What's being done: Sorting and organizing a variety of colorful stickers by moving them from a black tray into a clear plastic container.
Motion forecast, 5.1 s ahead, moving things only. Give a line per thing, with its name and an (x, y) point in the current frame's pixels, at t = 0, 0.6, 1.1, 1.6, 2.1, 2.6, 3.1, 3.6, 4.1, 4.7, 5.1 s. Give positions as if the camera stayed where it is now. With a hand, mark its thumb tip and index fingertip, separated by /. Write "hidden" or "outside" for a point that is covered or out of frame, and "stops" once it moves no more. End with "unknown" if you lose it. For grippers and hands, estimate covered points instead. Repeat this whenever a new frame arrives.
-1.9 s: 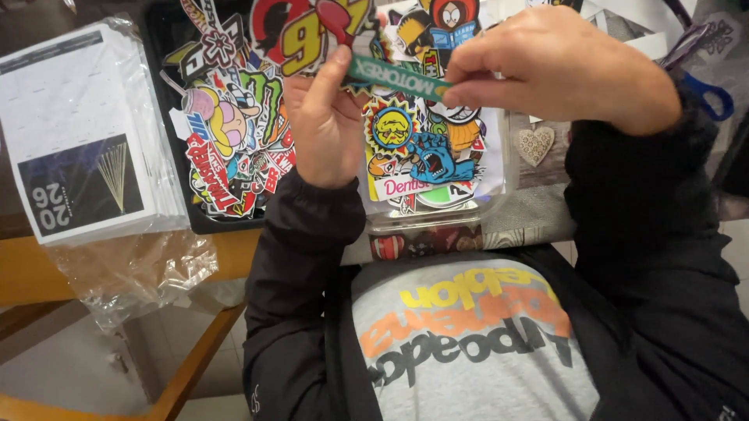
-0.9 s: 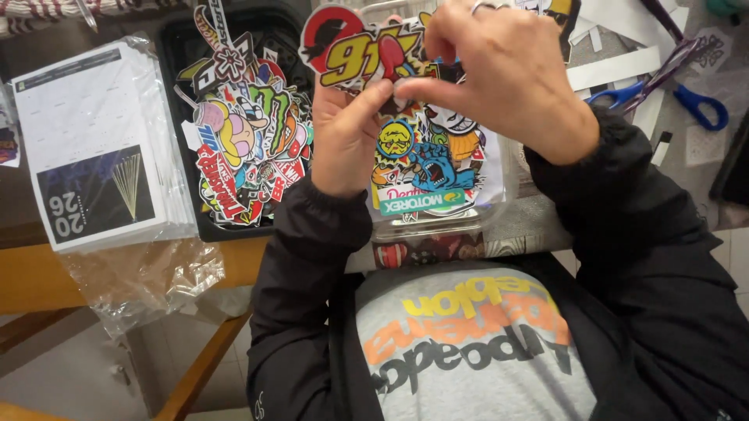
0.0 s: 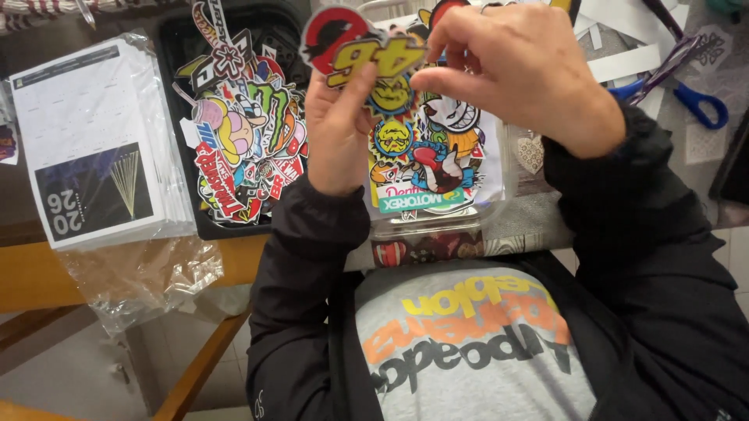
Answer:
yellow 46 sticker: (374, 61) (403, 27) (394, 176) stops
yellow and blue sun sticker: (392, 92) (392, 83) (357, 71) (402, 82) (418, 76) (452, 103) (447, 119) stops
Uncle Sam hat sticker: hidden hidden hidden (410, 36) (396, 46) (381, 51) (408, 57) (420, 47) (443, 30) (397, 120) (397, 120)
brown skull sticker: hidden hidden hidden hidden hidden hidden hidden hidden (361, 42) (384, 79) (380, 78)
red prohibition sign sticker: (336, 37) (331, 37) (289, 45) (340, 39) (349, 38) (320, 33) (347, 39) (371, 45) (308, 25) (361, 37) (351, 38)
left hand: (369, 70)/(365, 50) (375, 78)/(364, 49) (338, 69)/(317, 46) (387, 80)/(373, 55) (369, 67)/(379, 67) (344, 61)/(353, 63) (367, 67)/(373, 73) (383, 73)/(385, 59) (333, 58)/(327, 43) (374, 69)/(373, 48) (366, 68)/(369, 49)
right hand: (415, 83)/(441, 52) (449, 35)/(461, 48) (406, 147)/(413, 115) (409, 70)/(450, 39) (426, 67)/(440, 38) (457, 85)/(450, 70) (444, 39)/(454, 36) (456, 26)/(457, 37) (489, 1)/(490, 32) (422, 45)/(434, 44) (423, 54)/(436, 51)

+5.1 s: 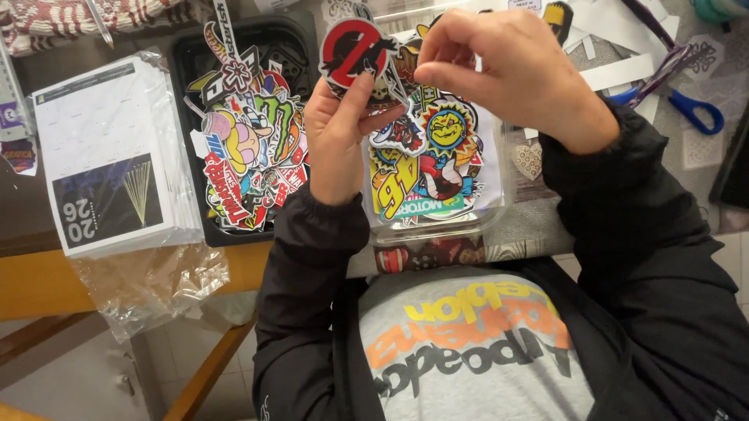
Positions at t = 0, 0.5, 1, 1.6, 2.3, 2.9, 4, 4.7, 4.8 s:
brown skull sticker: (380, 89) (401, 69) (392, 62) hidden hidden hidden hidden hidden hidden
red prohibition sign sticker: (353, 53) (321, 47) (282, 48) (380, 58) (395, 54) (391, 65) stops
narrow black and white lettering sticker: (396, 84) (366, 73) (337, 66) (402, 82) (424, 81) (439, 135) stops
Asterisk logo sticker: (235, 68) (235, 68) (235, 68) (235, 68) (235, 68) (235, 68) (235, 68) (213, 44) (204, 48)
left hand: (367, 80)/(370, 62) (339, 73)/(343, 54) (303, 70)/(306, 45) (375, 81)/(385, 64) (375, 80)/(388, 68) (375, 80)/(365, 45) (202, 70)/(184, 57) (207, 23)/(197, 26) (205, 30)/(197, 29)
right hand: (421, 67)/(433, 63) (441, 63)/(451, 61) (435, 49)/(432, 41) (422, 39)/(418, 32) (436, 33)/(439, 49) (452, 40)/(451, 42) (389, 74)/(413, 72) (399, 67)/(419, 65) (399, 67)/(418, 65)

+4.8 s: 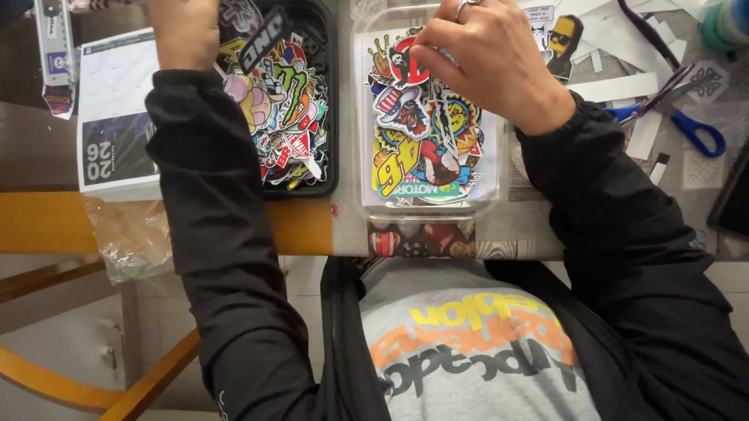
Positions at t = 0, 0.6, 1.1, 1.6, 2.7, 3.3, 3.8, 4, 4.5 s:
black JNC sticker: (262, 40) (289, 54) (287, 55) (289, 57) (284, 109) (281, 112) (269, 83) (284, 103) (286, 102)
Asterisk logo sticker: (240, 14) (265, 94) (285, 104) (285, 104) hidden hidden hidden hidden hidden
left hand: outside (270, 64)/(284, 57) (248, 65)/(274, 68) (270, 74)/(273, 66) (281, 120)/(258, 101) (276, 128)/(267, 111) (272, 105)/(261, 104) (282, 120)/(266, 107) (287, 120)/(248, 49)

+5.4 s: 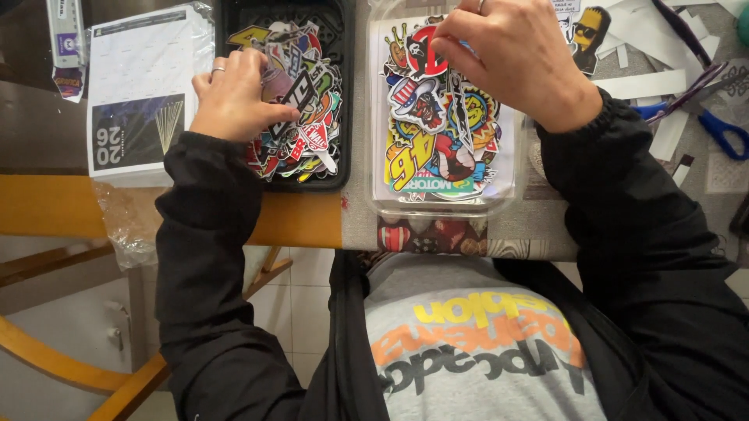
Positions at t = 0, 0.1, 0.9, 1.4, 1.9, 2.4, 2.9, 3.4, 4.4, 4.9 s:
black JNC sticker: (298, 94) (295, 93) (308, 114) (274, 66) (354, 55) (413, 48) (406, 25) (420, 65) (358, 29) (359, 32)
pink lollipop sticker: hidden hidden hidden hidden hidden hidden outside (426, 42) (457, 77) (455, 78)
bunch of stickers with blonde cartoon girl: (288, 82) (289, 82) (312, 99) (284, 67) (365, 59) (437, 64) (418, 30) (422, 76) (372, 34) (371, 39)
left hand: (299, 113)/(266, 72) (296, 112)/(262, 75) (306, 121)/(299, 87) (276, 76)/(255, 45) (351, 71)/outside (416, 23)/outside (406, 56)/(420, 38) (421, 83)/(431, 73) (365, 41)/(378, 35) (366, 43)/(381, 37)
right hand: (434, 39)/(452, 37) (435, 38)/(451, 37) (433, 39)/(450, 40) (433, 38)/(450, 37) (426, 51)/(420, 15) (434, 42)/(432, 12) (429, 29)/outside (449, 4)/(464, 11) (476, 36)/(478, 35) (473, 35)/(476, 32)

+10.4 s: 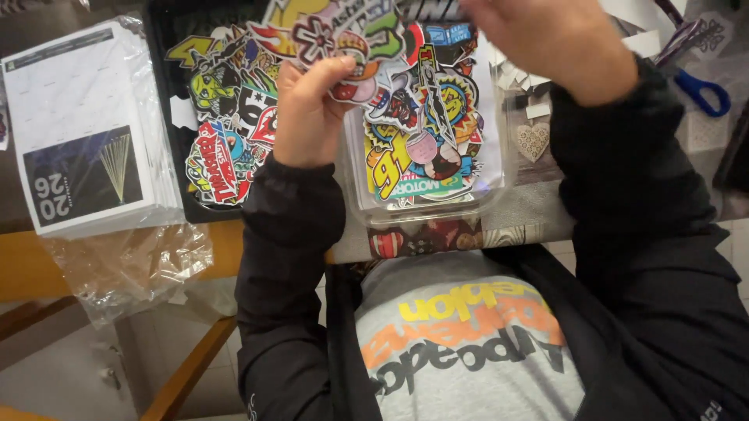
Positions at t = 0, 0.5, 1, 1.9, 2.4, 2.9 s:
Asterisk logo sticker: (334, 30) (375, 48) outside hidden hidden (421, 78)
Hot Wheels sticker: (272, 40) (312, 48) (325, 40) (373, 72) (384, 72) (434, 133)
bunch of stickers with blonde cartoon girl: (345, 42) (372, 55) (342, 35) (385, 59) (397, 65) (317, 30)
left hand: (351, 62)/(340, 64) (381, 78)/(375, 62) (360, 64)/(357, 41) (402, 88)/(402, 51) (406, 96)/(416, 69) (341, 57)/(327, 63)

